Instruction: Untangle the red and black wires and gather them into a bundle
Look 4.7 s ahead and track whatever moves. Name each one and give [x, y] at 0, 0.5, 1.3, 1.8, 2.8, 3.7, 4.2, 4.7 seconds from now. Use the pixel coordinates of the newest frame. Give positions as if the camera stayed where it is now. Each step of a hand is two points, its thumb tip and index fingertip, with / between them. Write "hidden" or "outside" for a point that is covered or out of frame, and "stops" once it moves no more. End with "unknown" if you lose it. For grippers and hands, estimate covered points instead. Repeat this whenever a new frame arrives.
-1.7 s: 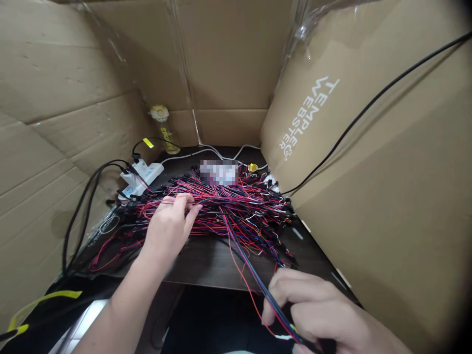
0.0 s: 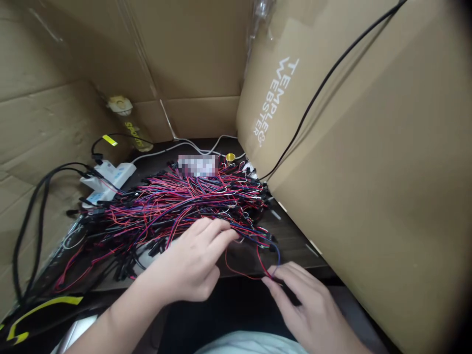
bundle of red and black wires: [177, 208] [174, 208] [184, 201] [181, 195] [179, 202] [177, 191] [196, 188] [188, 201]
red, blue and black wire strand: [262, 246] [254, 224] [259, 223] hidden hidden hidden hidden hidden
left hand: [213, 257]/[238, 236] [244, 228]/[230, 230] [215, 224]/[217, 165] [216, 210]/[224, 173] [220, 217]/[222, 181] [214, 200]/[218, 172] [212, 190]/[224, 164] [212, 199]/[222, 159]
right hand: [271, 275]/[264, 277] [265, 223]/[260, 225] [266, 230]/[262, 233] [265, 225]/[260, 220] [262, 215]/[259, 213] [217, 192]/[216, 195] [206, 175]/[209, 162] [192, 185]/[200, 165]

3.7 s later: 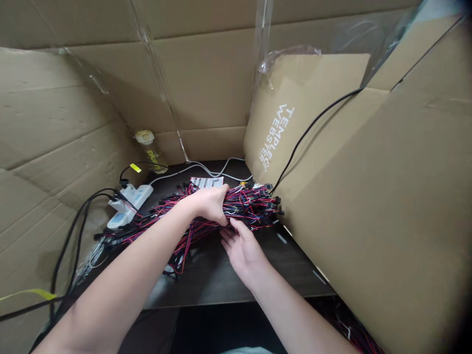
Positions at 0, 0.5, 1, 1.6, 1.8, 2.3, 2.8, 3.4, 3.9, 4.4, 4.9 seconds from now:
bundle of red and black wires: [195, 216] [212, 216] [206, 226] [190, 214] [195, 212] [203, 211] [209, 212] stops
white rubber band: [96, 258] [96, 258] [96, 258] [96, 258] [96, 258] [96, 258] [97, 253] [98, 248] [101, 239] [192, 208] [215, 222]
left hand: [227, 224]/[229, 197] [226, 216]/[236, 192] [227, 225]/[235, 188] [215, 212]/[220, 177] unknown
right hand: [231, 218]/[229, 219] [222, 204]/[224, 191] [211, 213]/[216, 194] [205, 209]/[208, 188] [207, 198]/[212, 179] [218, 195]/[224, 181] [220, 195]/[226, 185] [220, 195]/[228, 182] [220, 196]/[227, 183] [221, 196]/[233, 181] [221, 199]/[231, 181]

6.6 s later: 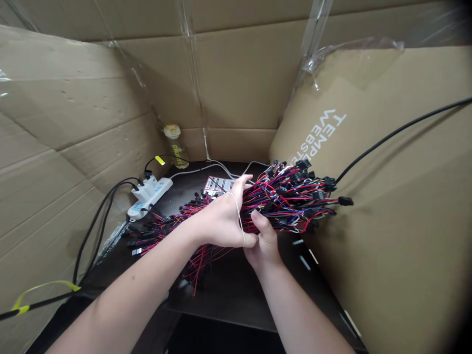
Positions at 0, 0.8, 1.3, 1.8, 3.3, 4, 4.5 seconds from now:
bundle of red and black wires: [230, 216] [225, 219] [225, 211] [224, 209] [221, 216] [212, 208] [212, 205]
white rubber band: [240, 216] [248, 203] [245, 193] [247, 196] [264, 171] [269, 182] [305, 190]
left hand: [254, 239]/[258, 176] [256, 220]/[252, 178] [256, 210]/[250, 172] [254, 208]/[252, 173] [262, 227]/[258, 181] [248, 208]/[248, 164] [245, 198]/[244, 159]
right hand: [253, 209]/[258, 189] [250, 204]/[247, 189] [247, 203]/[245, 189] [237, 217]/[243, 207] [300, 143]/[285, 146] [342, 147]/[326, 147] [323, 196]/[303, 190]

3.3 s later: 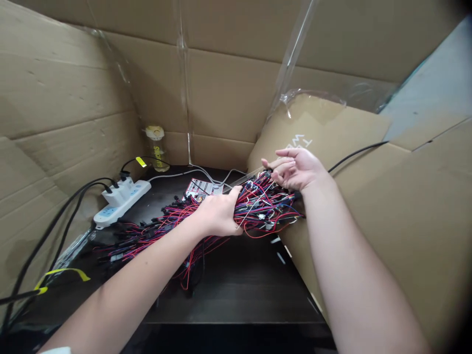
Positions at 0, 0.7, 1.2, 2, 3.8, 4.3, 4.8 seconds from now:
bundle of red and black wires: [206, 218] [199, 210] [199, 208] [193, 210] hidden [218, 209] [217, 210]
white rubber band: [247, 177] [252, 187] [282, 193] [267, 201] hidden [246, 217] [250, 210]
left hand: [245, 227]/[242, 186] [233, 210]/[234, 171] [231, 201]/[230, 166] [235, 208]/[228, 171] unknown
right hand: [276, 156]/[264, 157] [306, 162]/[295, 161] [296, 198]/[281, 193] [305, 157]/[305, 157] unknown

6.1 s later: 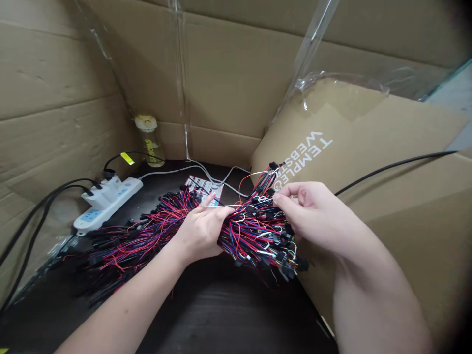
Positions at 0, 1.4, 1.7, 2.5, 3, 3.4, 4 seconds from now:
bundle of red and black wires: [192, 231] [193, 231] [193, 229] [185, 228] [179, 224] [180, 225] [178, 221]
white rubber band: [247, 202] [239, 195] [245, 184] [252, 191] [263, 201] [277, 200] [270, 221]
left hand: [229, 233]/[237, 212] [227, 231]/[236, 218] [229, 232]/[238, 217] [223, 225]/[230, 212] [215, 219]/[221, 198] [216, 217]/[223, 196] [215, 214]/[213, 186]
right hand: [271, 198]/[278, 212] [261, 185]/[276, 202] [268, 172]/[285, 177] unknown

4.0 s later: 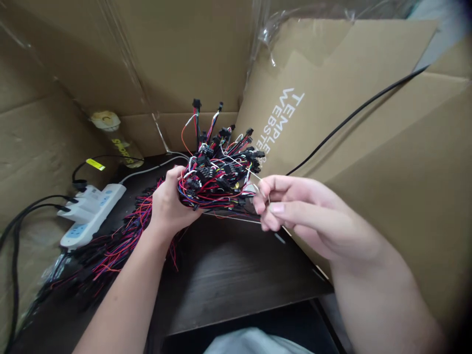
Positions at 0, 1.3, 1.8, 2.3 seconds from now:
white rubber band: [251, 192] [254, 196] [239, 200] [234, 208]
left hand: [202, 199]/[190, 171] [199, 198]/[190, 170] [211, 203]/[207, 172] [222, 227]/[219, 180]
right hand: [259, 210]/[264, 202] [273, 217]/[276, 226] [256, 190]/[259, 206] [248, 192]/[253, 207]

